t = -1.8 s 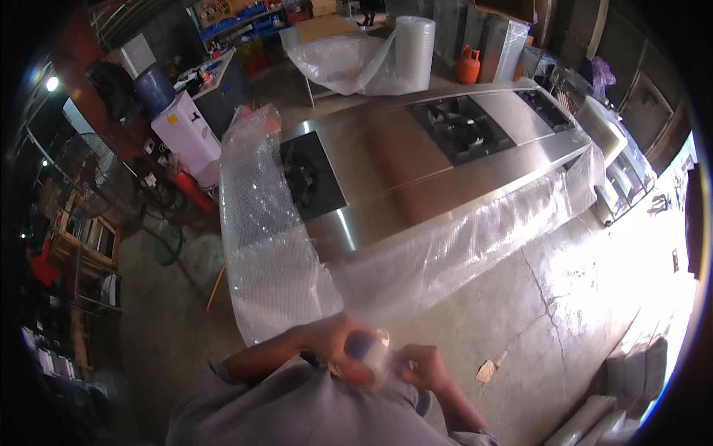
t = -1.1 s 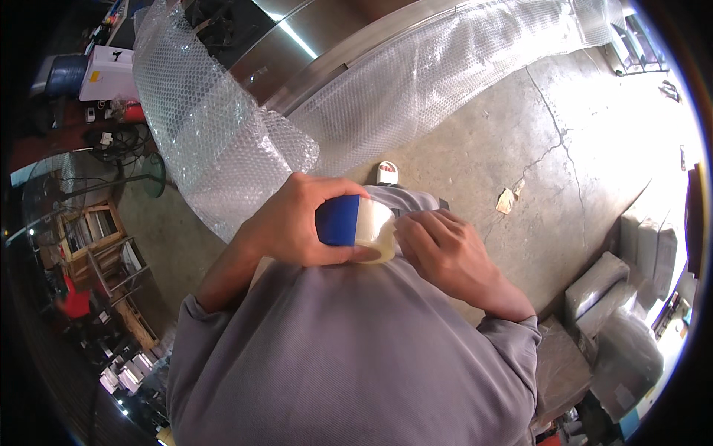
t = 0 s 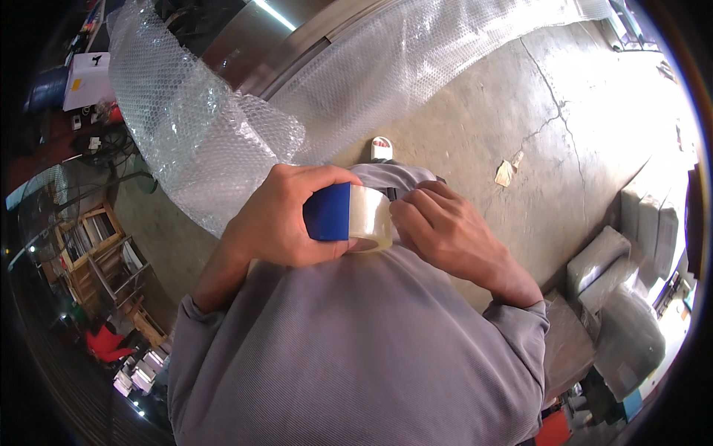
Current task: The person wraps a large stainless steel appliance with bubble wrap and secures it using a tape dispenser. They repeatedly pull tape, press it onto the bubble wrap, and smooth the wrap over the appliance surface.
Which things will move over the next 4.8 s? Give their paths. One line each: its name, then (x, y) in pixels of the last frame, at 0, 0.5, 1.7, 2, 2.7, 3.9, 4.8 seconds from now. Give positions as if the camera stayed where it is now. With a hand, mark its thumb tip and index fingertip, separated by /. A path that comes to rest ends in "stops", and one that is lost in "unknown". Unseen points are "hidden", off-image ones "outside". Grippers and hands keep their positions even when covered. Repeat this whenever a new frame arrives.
blue and orange tape dispenser with clear tape: (349, 215) (358, 214) (350, 223) (345, 226) (342, 225) (353, 230) (359, 237)
left hand: (351, 243)/(357, 187) (353, 241)/(369, 186) (347, 247)/(362, 190) (338, 251)/(357, 193) (335, 251)/(357, 187) (343, 259)/(364, 182) (358, 263)/(376, 197)
right hand: (398, 226)/(403, 213) (402, 225)/(407, 216) (395, 231)/(406, 220) (391, 234)/(406, 224) (402, 233)/(408, 215) (386, 266)/(395, 199) (408, 236)/(409, 218)

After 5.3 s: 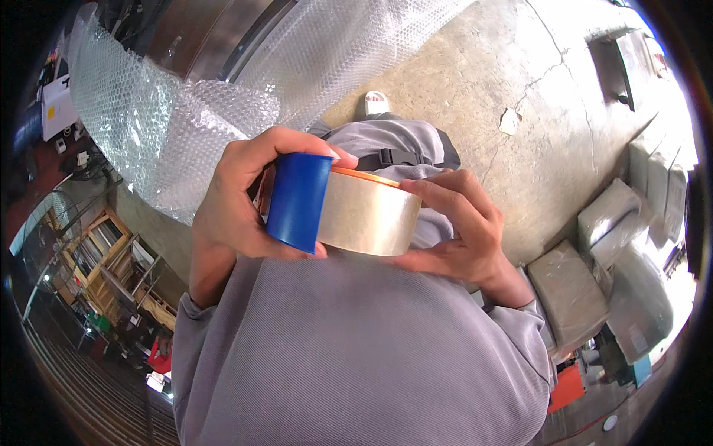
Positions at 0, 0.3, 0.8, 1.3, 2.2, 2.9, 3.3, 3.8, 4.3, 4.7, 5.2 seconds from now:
blue and orange tape dispenser with clear tape: (338, 207) (331, 209) (325, 226) (322, 240) (315, 246) (315, 244) (323, 234) (318, 226) (310, 220) stops
left hand: (325, 259)/(331, 159) (311, 262)/(315, 153) (313, 270)/(309, 184) (312, 285)/(305, 194) (307, 291)/(298, 205) (311, 285)/(313, 203) (316, 278)/(316, 197) (305, 271)/(307, 186) (301, 263)/(298, 182) stops
right hand: (380, 259)/(402, 184) (376, 261)/(397, 185) (371, 262)/(392, 178) (364, 289)/(391, 200) (371, 278)/(386, 217) (374, 272)/(368, 231) (377, 267)/(373, 216) (371, 261)/(359, 204) (370, 259)/(348, 193) (370, 258)/(352, 195) (374, 261)/(358, 194)

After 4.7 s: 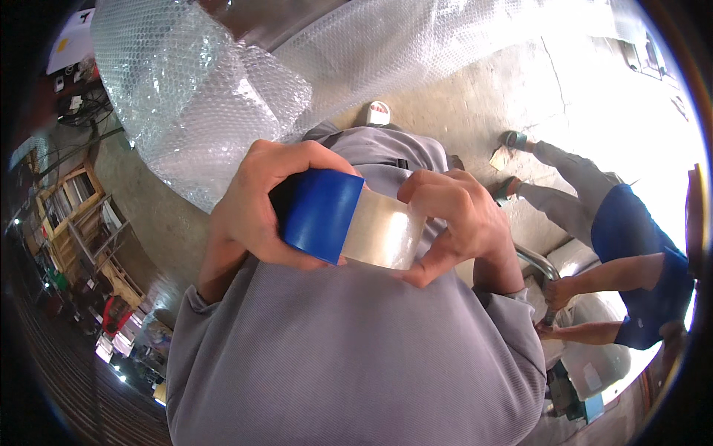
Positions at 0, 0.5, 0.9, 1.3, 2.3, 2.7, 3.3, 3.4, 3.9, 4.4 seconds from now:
blue and orange tape dispenser with clear tape: (350, 221) (348, 223) (349, 225) (351, 224) (372, 255) (366, 248) (359, 234) (356, 233) (354, 223) (353, 221)
left hand: (335, 260)/(353, 180) (333, 263)/(353, 180) (335, 264)/(352, 182) (331, 266)/(351, 182) (396, 308)/(379, 252) (394, 296)/(381, 230) (358, 278)/(364, 191) (357, 278)/(360, 191) (355, 282)/(344, 184) (350, 284)/(333, 188)
right hand: (392, 266)/(404, 205) (394, 269)/(406, 206) (386, 274)/(403, 207) (409, 262)/(420, 205) (428, 268)/(443, 258) (427, 258)/(432, 244) (410, 200)/(434, 198) (412, 197)/(437, 197) (415, 197)/(436, 187) (439, 230)/(456, 175)

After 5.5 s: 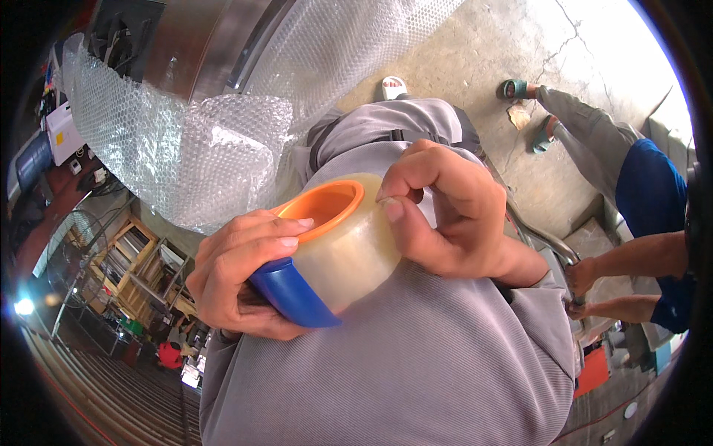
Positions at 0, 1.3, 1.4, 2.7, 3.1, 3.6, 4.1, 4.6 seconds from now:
blue and orange tape dispenser with clear tape: (326, 248) (320, 246) (320, 241) (118, 201) (98, 140) (175, 92) (227, 56) (263, 50)
left hand: (347, 303)/(285, 235) (326, 291)/(275, 231) (326, 290)/(272, 230) (103, 232)/(102, 151) (82, 171)/(83, 99) (118, 150)/(149, 51) (152, 140)/(194, 25) (189, 168)/(198, 36)
right hand: (396, 207)/(390, 197) (390, 173)/(388, 172) (393, 166)/(393, 168) (453, 155)/(407, 147) (372, 221)/(368, 227) (358, 126)/(355, 34) (269, 208)/(258, 112) (275, 167)/(290, 88)

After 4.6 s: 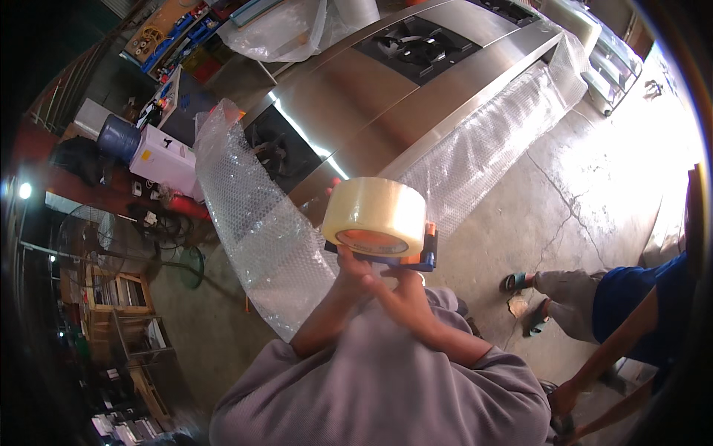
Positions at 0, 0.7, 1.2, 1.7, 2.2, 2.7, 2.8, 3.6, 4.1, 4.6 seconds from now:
blue and orange tape dispenser with clear tape: (379, 223) (409, 228) (392, 233) (412, 242) (396, 237) (380, 249) (382, 254) (373, 271) (404, 264) (403, 258)
left hand: (337, 252)/(358, 203) (356, 261)/(304, 195) (291, 244)/(330, 185) (347, 205)/(355, 190) (300, 177)/(315, 179) (251, 164)/(268, 165) (239, 161)/(258, 165) (167, 157)/(189, 157) (153, 144)/(171, 142) (125, 152)/(141, 145)
right hand: (363, 275)/(376, 245) (389, 248)/(402, 207) (376, 270)/(401, 211) (405, 267)/(424, 214) (397, 258)/(417, 214) (388, 283)/(399, 229) (390, 284)/(397, 234) (396, 298)/(402, 255) (393, 306)/(407, 256) (405, 293)/(415, 240)

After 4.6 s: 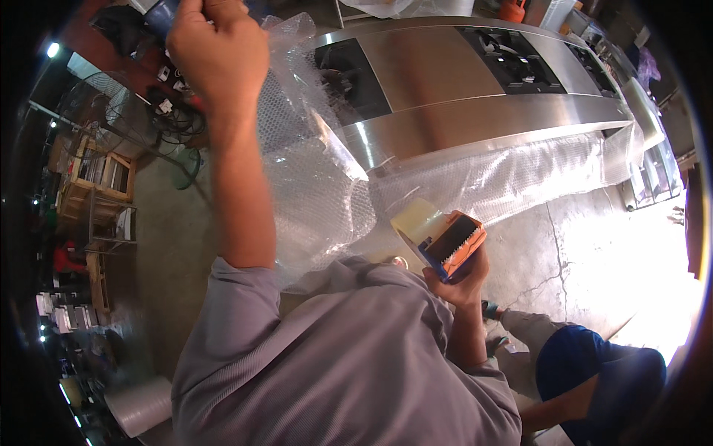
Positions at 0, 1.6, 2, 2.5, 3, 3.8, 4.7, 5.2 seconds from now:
blue and orange tape dispenser with clear tape: (439, 239) (479, 167) (415, 154) (367, 124) (261, 142) (294, 162) (294, 161) (328, 152)
bubble wrap sheet: (306, 167) (306, 167) (306, 167) (266, 128) (284, 168) (274, 165) (238, 160) (246, 156)
left hand: outside (178, 232)/(173, 231) (190, 206)/(184, 196) (349, 205)/(324, 162) (387, 191)/(354, 161) (384, 203)/(370, 179) (301, 194)/(275, 170) (304, 199)/(275, 174)
right hand: (427, 273)/(457, 227) (505, 171)/(461, 113) (451, 164)/(429, 119) (358, 154)/(384, 88) (274, 154)/(254, 135) (304, 169)/(286, 154) (309, 164)/(286, 153) (344, 156)/(321, 144)

